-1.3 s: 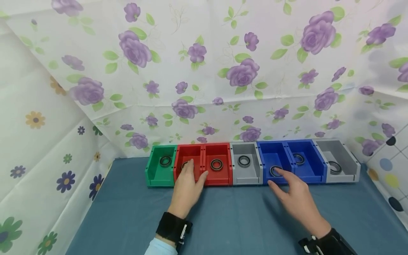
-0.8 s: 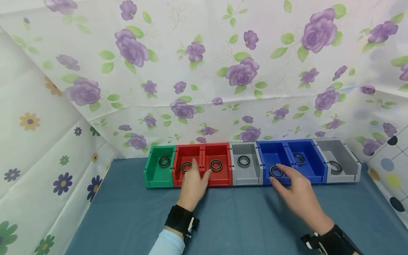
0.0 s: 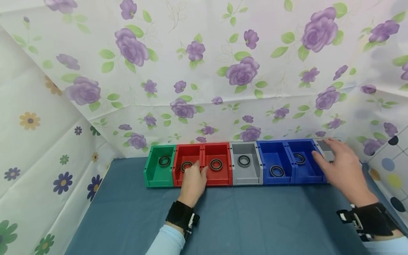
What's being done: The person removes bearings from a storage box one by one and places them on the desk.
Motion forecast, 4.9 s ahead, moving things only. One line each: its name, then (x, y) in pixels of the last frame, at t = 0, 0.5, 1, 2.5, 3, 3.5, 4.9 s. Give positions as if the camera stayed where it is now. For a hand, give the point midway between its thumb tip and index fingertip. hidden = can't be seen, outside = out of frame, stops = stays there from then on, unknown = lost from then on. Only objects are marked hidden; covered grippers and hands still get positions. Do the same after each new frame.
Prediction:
black and silver ring bearing: (335, 168) (335, 168) (335, 168) (333, 162) (349, 158) (343, 173) (327, 196)
right hand: (314, 146) (334, 146) (334, 156) (325, 163) (337, 154) (332, 170) (319, 195)

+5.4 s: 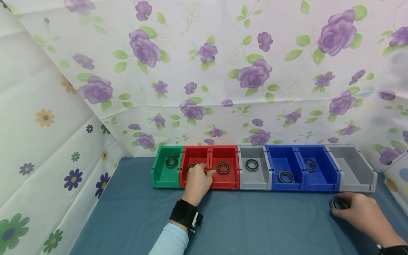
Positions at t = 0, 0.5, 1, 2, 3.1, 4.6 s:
right hand: (329, 204) (327, 203) (326, 178) (304, 163) (300, 165) (303, 171)

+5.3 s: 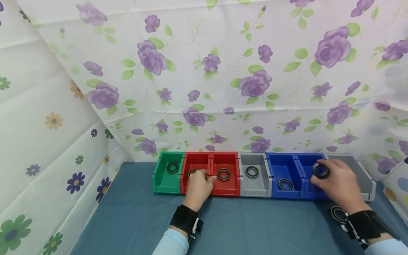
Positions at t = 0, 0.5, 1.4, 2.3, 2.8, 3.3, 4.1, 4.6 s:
black and silver ring bearing: (321, 171) (325, 172) (317, 204) (316, 214) stops
right hand: (310, 169) (315, 171) (306, 200) (304, 212) (304, 212) (305, 213) (292, 183) (276, 171)

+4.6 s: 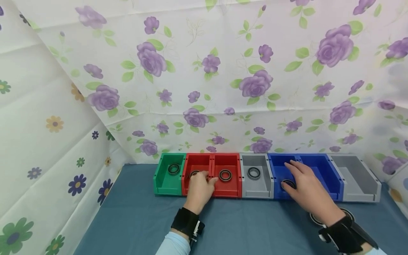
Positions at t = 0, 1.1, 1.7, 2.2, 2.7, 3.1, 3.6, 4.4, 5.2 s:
black and silver ring bearing: (288, 185) (284, 182) (281, 179) (280, 179) (281, 180) (281, 180) (284, 177) (295, 167) (296, 187)
right hand: (278, 172) (275, 177) (276, 182) (276, 183) (276, 184) (275, 181) (275, 173) (285, 166) (286, 184)

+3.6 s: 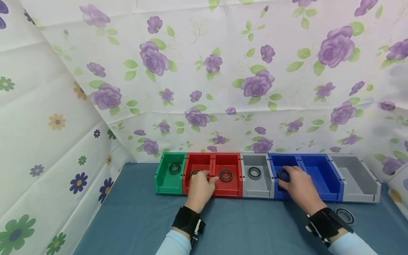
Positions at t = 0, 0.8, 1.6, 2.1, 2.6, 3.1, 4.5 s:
black and silver ring bearing: (284, 176) (296, 167) (297, 187) (297, 201) (296, 209) stops
right hand: (276, 173) (286, 166) (287, 184) (286, 197) (286, 205) (285, 209) (279, 198)

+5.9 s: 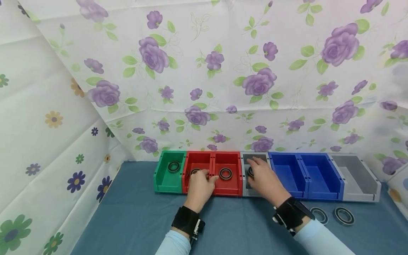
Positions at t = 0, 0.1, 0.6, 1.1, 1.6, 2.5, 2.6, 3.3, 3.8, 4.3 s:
black and silver ring bearing: (252, 171) (252, 171) (249, 174) (248, 175) (248, 177) (249, 175) (251, 174) (262, 165) (269, 171) (273, 187)
right hand: (244, 167) (244, 168) (244, 171) (244, 174) (245, 179) (244, 173) (245, 171) (254, 163) (261, 170) (264, 185)

